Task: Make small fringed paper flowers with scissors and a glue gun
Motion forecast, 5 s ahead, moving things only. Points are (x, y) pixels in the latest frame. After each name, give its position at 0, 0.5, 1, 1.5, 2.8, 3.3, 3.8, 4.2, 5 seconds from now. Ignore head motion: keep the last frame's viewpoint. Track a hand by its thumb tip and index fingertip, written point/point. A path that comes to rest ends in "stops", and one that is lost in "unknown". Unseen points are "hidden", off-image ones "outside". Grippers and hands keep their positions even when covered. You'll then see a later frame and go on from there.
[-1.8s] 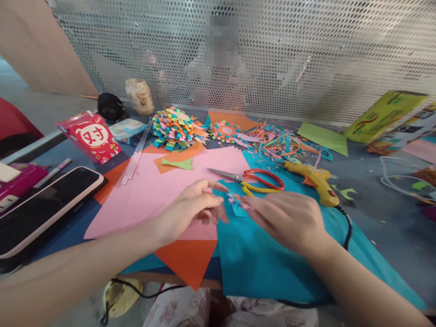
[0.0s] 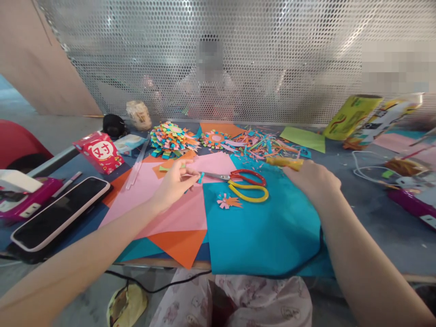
yellow hot glue gun: (294, 164) (260, 164) (265, 173) (263, 175) (258, 177) (259, 177) (257, 161) (270, 166) (293, 175)
small pink, blue and orange paper flower: (228, 202) (228, 202) (228, 202) (228, 202) (228, 202) (228, 202) (228, 202) (228, 202) (224, 193)
small blue paper strip: (201, 178) (208, 184) (205, 183) (203, 180) (200, 177) (201, 177) (200, 174) (202, 176) (194, 168)
left hand: (202, 176)/(195, 163) (207, 183)/(204, 168) (206, 182)/(203, 173) (205, 181)/(201, 174) (201, 178)/(196, 172) (203, 180)/(199, 174) (204, 177)/(198, 173) (205, 179)/(200, 173) (198, 170)/(192, 166)
right hand: (281, 163)/(297, 170) (249, 176)/(262, 168) (246, 182)/(266, 189) (249, 182)/(262, 185) (251, 185)/(258, 181) (254, 190)/(249, 179) (255, 172)/(263, 169) unknown

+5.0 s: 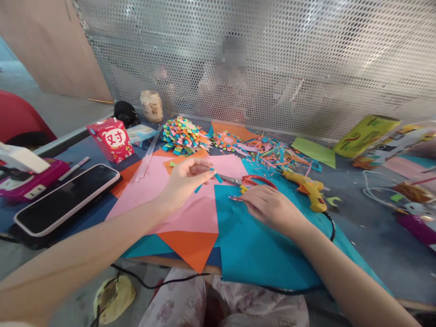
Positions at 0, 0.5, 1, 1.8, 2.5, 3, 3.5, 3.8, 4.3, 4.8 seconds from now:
small pink, blue and orange paper flower: (237, 198) (236, 203) (240, 210) (240, 209) (239, 208) (243, 217) (243, 218) (242, 216) (235, 190) (231, 184)
small blue paper strip: (212, 169) (213, 170) (228, 185) (231, 192) (234, 204) (236, 212) (235, 212) (235, 211) hidden hidden
left hand: (216, 172)/(210, 167) (218, 173)/(211, 168) (232, 188)/(224, 182) (235, 196)/(228, 189) (235, 193)/(229, 188) (240, 220)/(236, 202) (238, 223)/(237, 202) (240, 215)/(237, 200) (232, 190)/(227, 185) (226, 184)/(222, 181)
right hand: (244, 201)/(238, 201) (239, 203)/(237, 200) (238, 213)/(244, 205) (239, 214)/(244, 205) (240, 209)/(244, 205) unknown

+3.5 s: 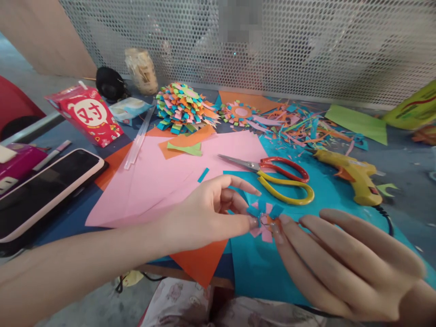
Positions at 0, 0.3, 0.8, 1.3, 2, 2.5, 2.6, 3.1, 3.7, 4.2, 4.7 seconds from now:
yellow hot glue gun: (354, 172) (354, 172) (354, 172) (349, 162) (347, 157) (344, 159) (343, 159) (337, 163) (328, 164) (350, 158) (394, 164)
small pink, blue and orange paper flower: (266, 221) (266, 219) (253, 181) (248, 171) (238, 159) (236, 159) (237, 158) (236, 159) (230, 149) (243, 164) (254, 187)
left hand: (260, 231)/(256, 198) (264, 221)/(256, 195) (250, 182)/(241, 173) (241, 173)/(235, 168) (233, 160)/(228, 159) (231, 158)/(226, 157) (231, 159)/(226, 157) (231, 158)/(225, 157) (224, 150)/(220, 150) (238, 162)/(230, 160) (256, 168)/(244, 180)
right hand: (286, 237)/(265, 257) (281, 241)/(260, 255) (336, 158)/(365, 155) (341, 165)/(360, 175) (310, 173)/(361, 142) (313, 178)/(384, 135) (312, 180)/(382, 138) (315, 183)/(388, 148) (316, 186)/(327, 155) (339, 155)/(369, 154) (268, 183)/(260, 182)

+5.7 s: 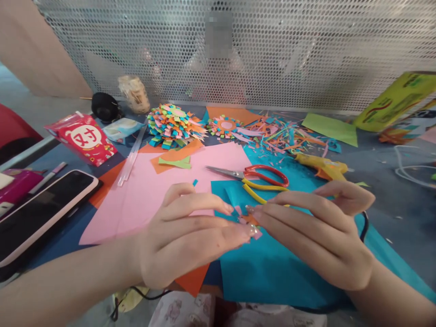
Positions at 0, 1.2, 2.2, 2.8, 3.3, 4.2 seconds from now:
small pink, blue and orange paper flower: (248, 223) (249, 222) (238, 213) (241, 211) (238, 214) (236, 216)
left hand: (219, 238)/(236, 236) (225, 235)/(244, 236) (227, 198)/(223, 178) (234, 216)/(226, 186) (233, 219)/(226, 189) (232, 222)/(225, 191)
right hand: (279, 222)/(252, 218) (279, 223)/(253, 218) (243, 215)/(248, 223) (273, 217)/(255, 218) (269, 230)/(251, 225) (263, 232)/(250, 228)

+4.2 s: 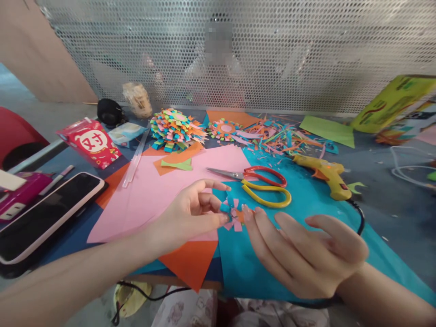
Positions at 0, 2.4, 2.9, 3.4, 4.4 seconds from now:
yellow hot glue gun: (328, 172) (334, 134) (313, 142) (295, 149) (302, 153)
left hand: (232, 219)/(225, 191) (204, 178)/(198, 164) (204, 179)/(199, 169) (211, 173)/(213, 162) (289, 134)/(292, 136)
right hand: (259, 228)/(249, 225) (318, 151)/(342, 143) unknown

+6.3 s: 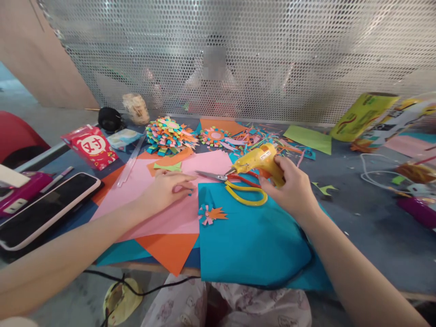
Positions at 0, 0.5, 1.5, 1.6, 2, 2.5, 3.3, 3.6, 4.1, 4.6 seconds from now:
yellow hot glue gun: (260, 160) (255, 172) (261, 176) (261, 176) (260, 177) (271, 160) (276, 179) stops
small blue paper strip: (190, 192) (189, 186) (187, 187) (188, 187) (187, 186) (186, 180) (192, 193) (197, 202) (200, 212) hidden
left hand: (190, 190)/(195, 181) (196, 192)/(199, 179) (197, 192)/(198, 183) (198, 192)/(197, 183) (197, 190)/(197, 181) (195, 186)/(193, 175) (202, 200)/(193, 190) (208, 213)/(193, 194) (212, 228)/(196, 199) (205, 209)/(205, 190)
right hand: (258, 176)/(267, 165) (246, 187)/(261, 178) (247, 187)/(265, 191) (247, 186)/(265, 191) (246, 184)/(267, 193) (270, 173)/(280, 168) (214, 211)/(212, 194) (216, 205)/(211, 204) (207, 212)/(209, 219) (208, 200)/(210, 207)

